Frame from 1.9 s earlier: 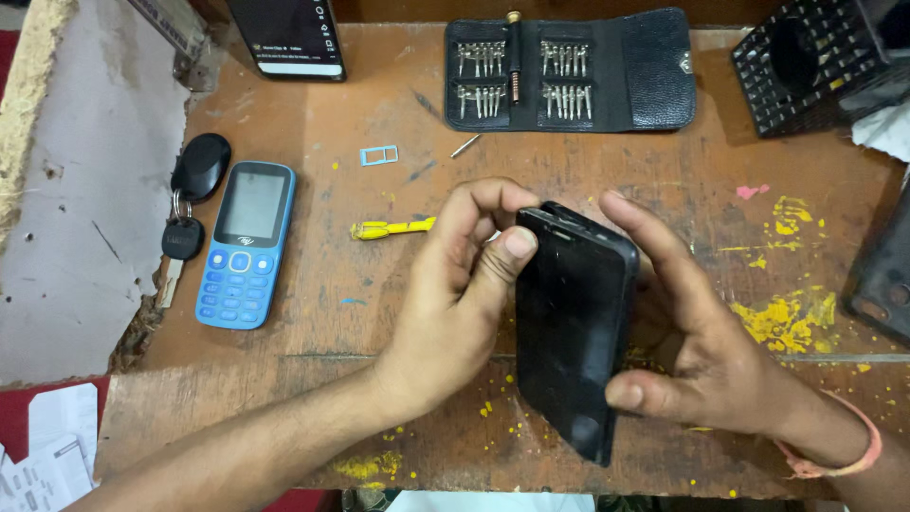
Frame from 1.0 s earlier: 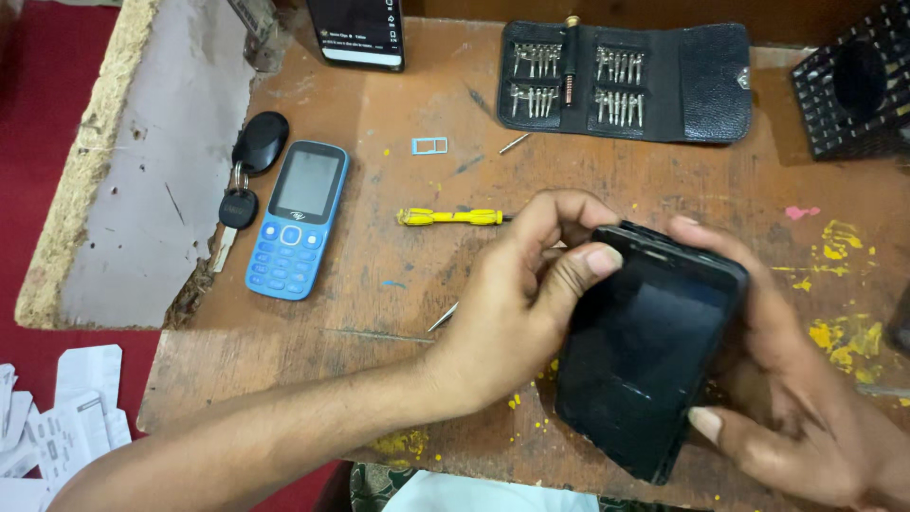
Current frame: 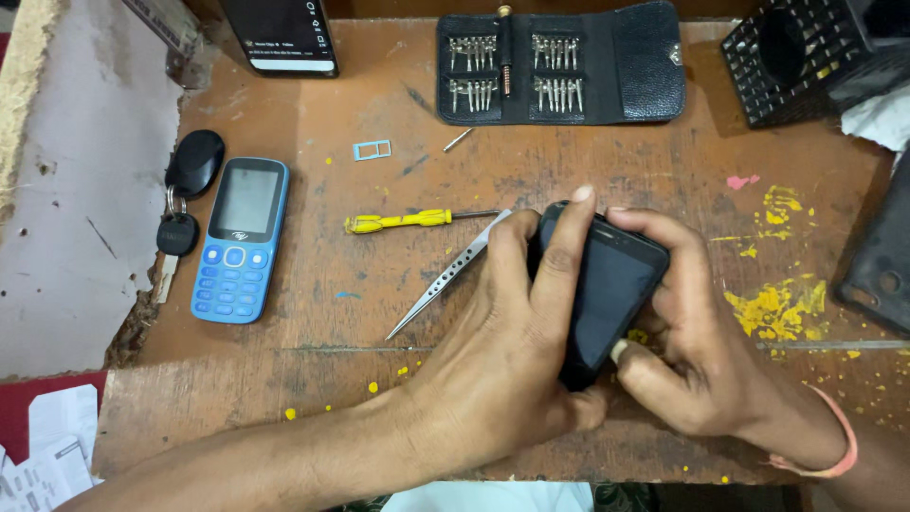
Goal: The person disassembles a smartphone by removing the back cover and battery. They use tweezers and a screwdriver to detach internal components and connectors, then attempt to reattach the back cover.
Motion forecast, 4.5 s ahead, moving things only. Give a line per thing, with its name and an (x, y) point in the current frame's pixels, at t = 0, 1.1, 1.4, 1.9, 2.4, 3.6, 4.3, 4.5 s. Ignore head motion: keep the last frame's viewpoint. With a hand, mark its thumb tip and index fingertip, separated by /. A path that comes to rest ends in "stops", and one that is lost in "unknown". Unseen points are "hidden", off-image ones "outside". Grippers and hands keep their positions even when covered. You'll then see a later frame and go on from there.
black smartphone: (594, 302) (586, 321) (584, 318) (582, 319) (504, 282) (515, 282) (521, 298) (525, 305)
black phone back cover: (597, 310) (589, 333) (587, 329) (588, 358) (582, 324) (625, 316) (607, 323) (606, 330)
black phone battery: hidden hidden hidden hidden hidden (506, 310) (515, 320) (518, 324)
left hand: (598, 407)/(577, 194) (587, 385)/(572, 194) (588, 383)/(571, 193) (615, 373)/(563, 209) (543, 282)/(517, 164) (496, 223)/(543, 204) (494, 216)/(516, 185) (501, 231)/(521, 179)
right hand: (630, 346)/(626, 214) (634, 319)/(623, 215) (647, 313)/(632, 212) (659, 289)/(626, 230) (653, 242)/(608, 213) (635, 235)/(629, 217) (631, 241)/(629, 225) (635, 250)/(625, 225)

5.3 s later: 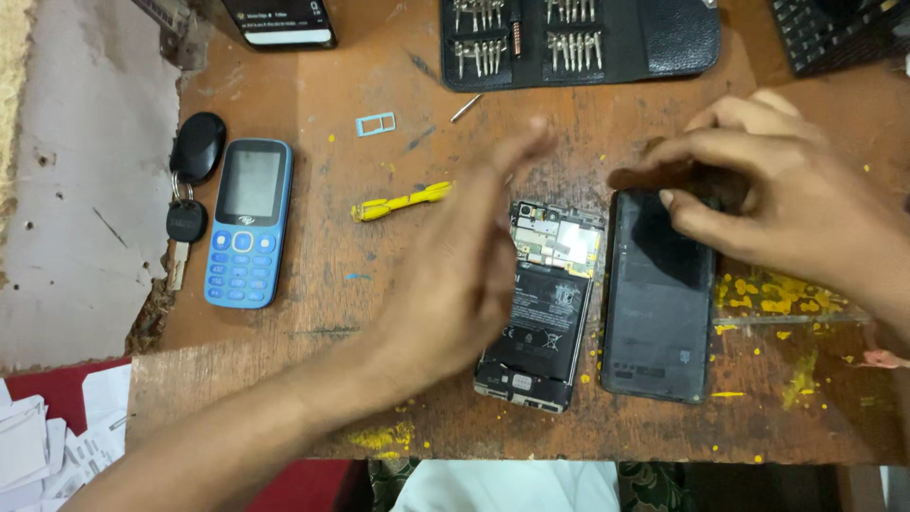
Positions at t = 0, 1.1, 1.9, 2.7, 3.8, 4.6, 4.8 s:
black phone back cover: (658, 296) (658, 322) (658, 322) (658, 322) (658, 322) (647, 331) (651, 355)
left hand: (487, 237)/(536, 132) (504, 237)/(478, 218) (508, 357)/(490, 291) (561, 346)/(562, 270) (542, 326)/(557, 251) (494, 340)/(505, 282) (488, 343)/(505, 279)
right hand: (673, 215)/(664, 163) (612, 304)/(587, 256) (619, 280)/(584, 237) (610, 286)/(580, 238) (613, 267)/(582, 222) (604, 328)/(542, 245) (610, 342)/(554, 241)

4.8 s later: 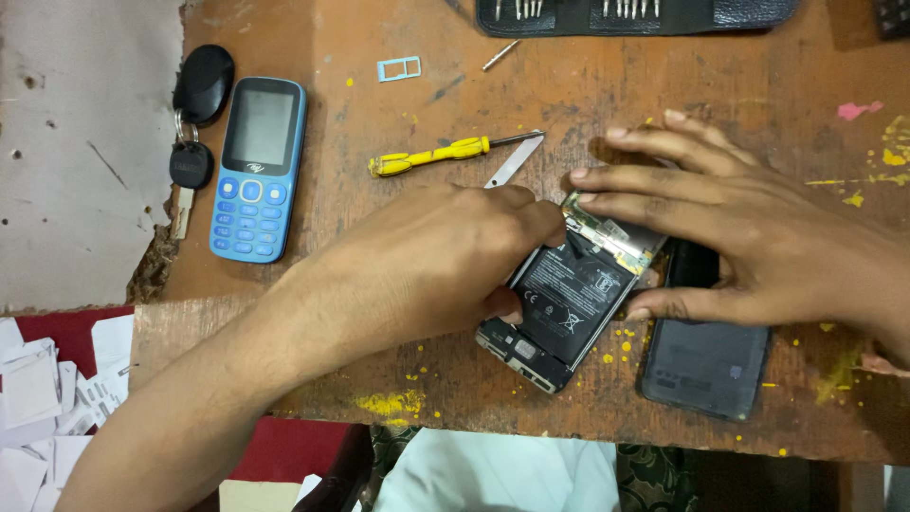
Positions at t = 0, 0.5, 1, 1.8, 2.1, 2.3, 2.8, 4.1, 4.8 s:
black smartphone: (574, 284) (584, 280) (585, 282) (614, 282) (609, 279) (608, 281) (606, 280) stops
metal tweezers: (512, 165) (512, 165) (592, 149) (483, 296) (494, 289) (490, 290) (460, 361) (401, 425) (421, 397)
left hand: (512, 316)/(537, 248) (460, 246)/(403, 211) (490, 261)/(478, 223) (533, 378)/(538, 327) (511, 365)/(535, 332) (511, 366)/(532, 325) (503, 378)/(495, 349) (487, 399)/(484, 373) (491, 375)/(508, 362)
right hand: (646, 323)/(593, 207) (650, 324)/(595, 219) (652, 330)/(602, 220) (671, 333)/(619, 215) (666, 333)/(616, 219) stops

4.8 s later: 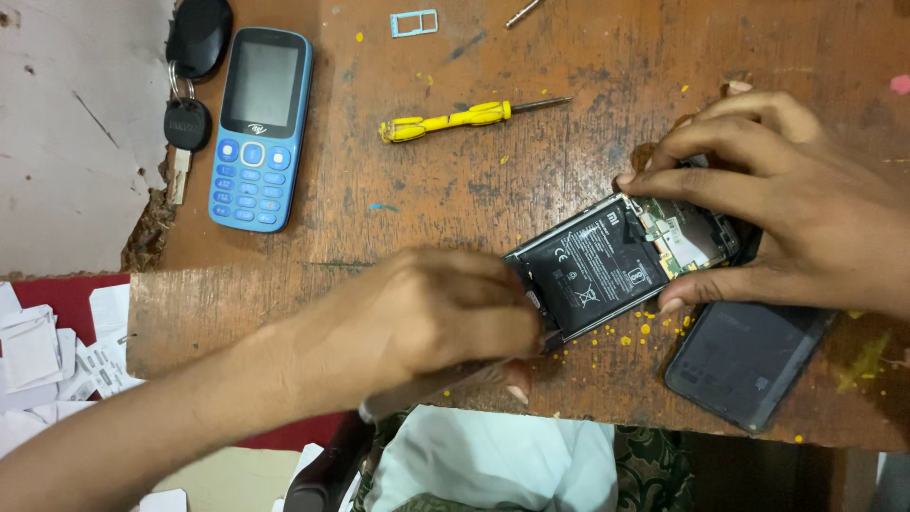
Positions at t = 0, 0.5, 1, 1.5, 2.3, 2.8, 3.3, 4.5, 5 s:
metal tweezers: (434, 384) (463, 400) (536, 349) (452, 354) (453, 403) (503, 414) (507, 413) (529, 390) (519, 392)
left hand: (510, 362)/(530, 349) (537, 388)/(541, 360) (528, 369)/(478, 374) (542, 394)/(515, 353) (525, 383)/(526, 355) (534, 388)/(505, 395) (514, 395)/(481, 388) (535, 359)/(487, 395) (539, 363)/(502, 388)
right hand: (682, 316)/(642, 198) (680, 317)/(638, 195) (678, 314)/(640, 194) (680, 314)/(640, 196) (676, 312)/(637, 196) (678, 311)/(641, 192) (676, 314)/(644, 194) (659, 321)/(626, 196) (648, 312)/(616, 192)

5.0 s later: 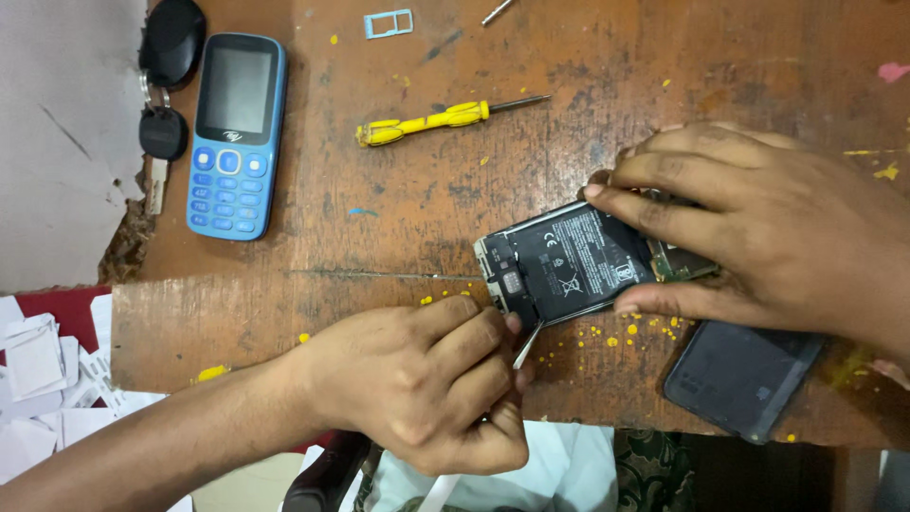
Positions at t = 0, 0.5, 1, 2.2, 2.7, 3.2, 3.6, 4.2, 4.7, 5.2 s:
black smartphone: (600, 256) (592, 253) (590, 253) (590, 244) (583, 243) (581, 249) (606, 245) (603, 245) (604, 243) (604, 238)
black phone battery: (579, 262) (579, 262) (579, 262) (574, 252) (567, 251) (571, 248) (597, 248) (604, 240) (606, 237) (607, 232)
metal tweezers: (491, 405) (490, 404) (491, 404) (485, 409) (433, 373) (418, 199) stops
left hand: (518, 370)/(478, 398) (517, 363)/(471, 396) (517, 355)/(471, 400) (511, 347)/(460, 394) (458, 318)/(473, 293) (544, 306)/(540, 194) (557, 327)/(577, 192) (575, 312)/(571, 215) (572, 300)/(568, 217) (546, 299)/(572, 212)
right hand: (633, 313)/(598, 191) (601, 308)/(600, 201) (595, 308)/(599, 197) (599, 286)/(553, 223) (589, 306)/(563, 220) (578, 300)/(581, 205) (613, 284)/(641, 192) (632, 285)/(672, 177) (636, 274)/(693, 179) (638, 272)/(648, 145)

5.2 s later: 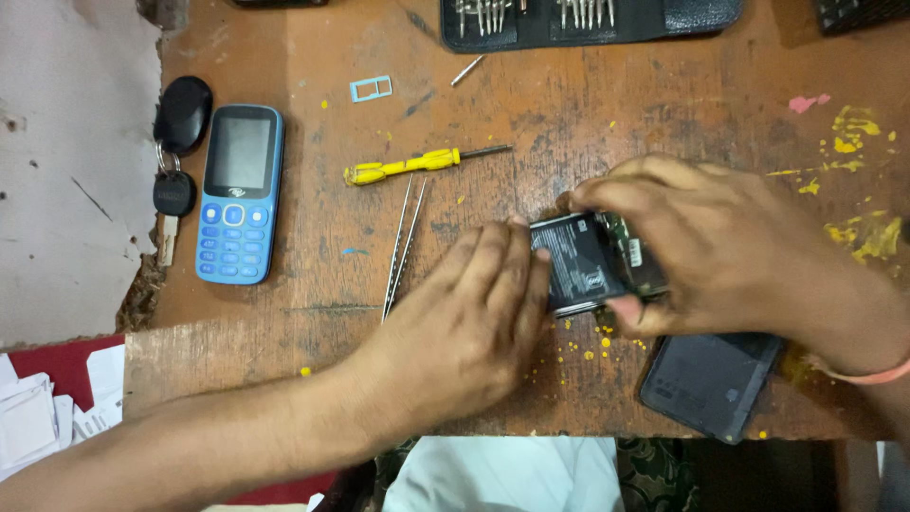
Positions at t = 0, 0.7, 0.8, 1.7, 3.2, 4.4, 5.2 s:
black smartphone: (563, 267) (558, 278) (564, 278) (566, 289) (558, 293) (576, 291) (574, 281)
black phone battery: (567, 263) (562, 268) (568, 265) (566, 256) (558, 259) (539, 220) (488, 129)
left hand: (516, 324)/(531, 247) (520, 320)/(529, 236) (519, 318)/(534, 237) (516, 309)/(530, 249) (524, 284)/(520, 243) (518, 252)/(522, 215) (463, 177)/(458, 89)
right hand: (600, 297)/(592, 188) (593, 305)/(589, 211) (594, 312)/(585, 205) (612, 288)/(575, 213) (599, 255)/(578, 218) (595, 259)/(618, 137) (636, 197)/(650, 151)

